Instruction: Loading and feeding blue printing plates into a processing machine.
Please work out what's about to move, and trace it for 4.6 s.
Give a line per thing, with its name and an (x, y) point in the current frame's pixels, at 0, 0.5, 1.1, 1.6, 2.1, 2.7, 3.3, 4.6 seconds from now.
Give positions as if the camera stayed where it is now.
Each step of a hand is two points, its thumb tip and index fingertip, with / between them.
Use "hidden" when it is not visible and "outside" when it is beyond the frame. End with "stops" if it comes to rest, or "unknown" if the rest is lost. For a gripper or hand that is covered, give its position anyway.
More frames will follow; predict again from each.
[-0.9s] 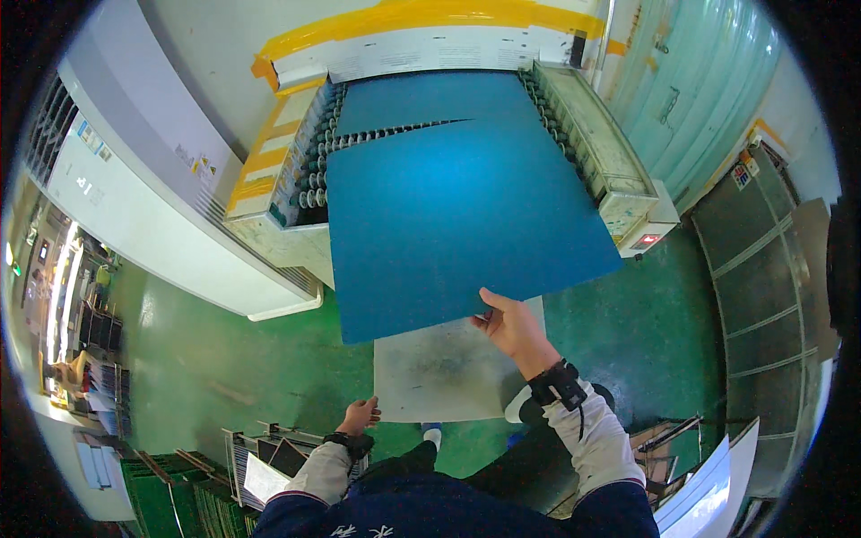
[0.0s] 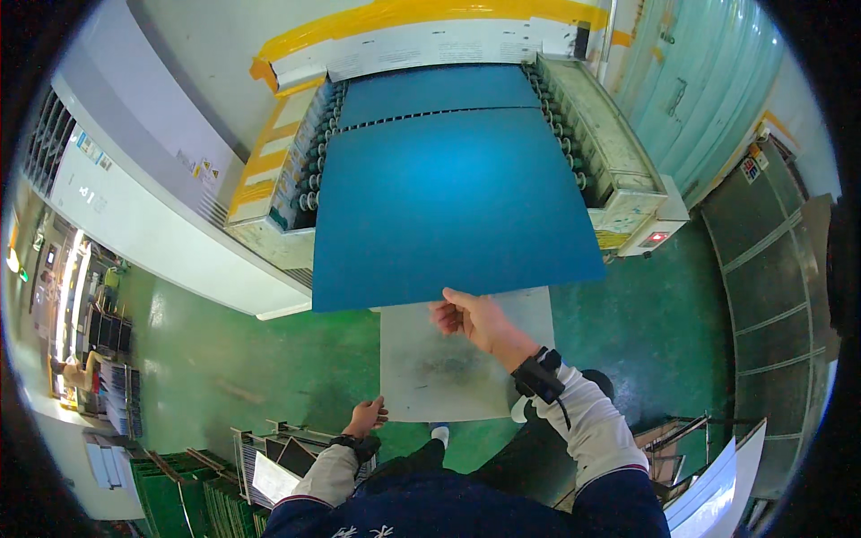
blue printing plate: (453, 199) (452, 194) (454, 186) (451, 180) (449, 173) (448, 168) stops
left hand: (381, 398)/(384, 406) (380, 397)/(383, 405) (380, 397)/(382, 405) (378, 399)/(382, 408) (375, 400)/(379, 409) (374, 403)/(379, 410) (371, 408)/(374, 417) (399, 455)/(400, 462)
right hand: (448, 290)/(436, 309) (448, 282)/(435, 300) (448, 274)/(435, 291) (445, 264)/(433, 282) (445, 255)/(435, 271) (445, 245)/(434, 262) (442, 236)/(431, 253) (609, 443)/(626, 438)

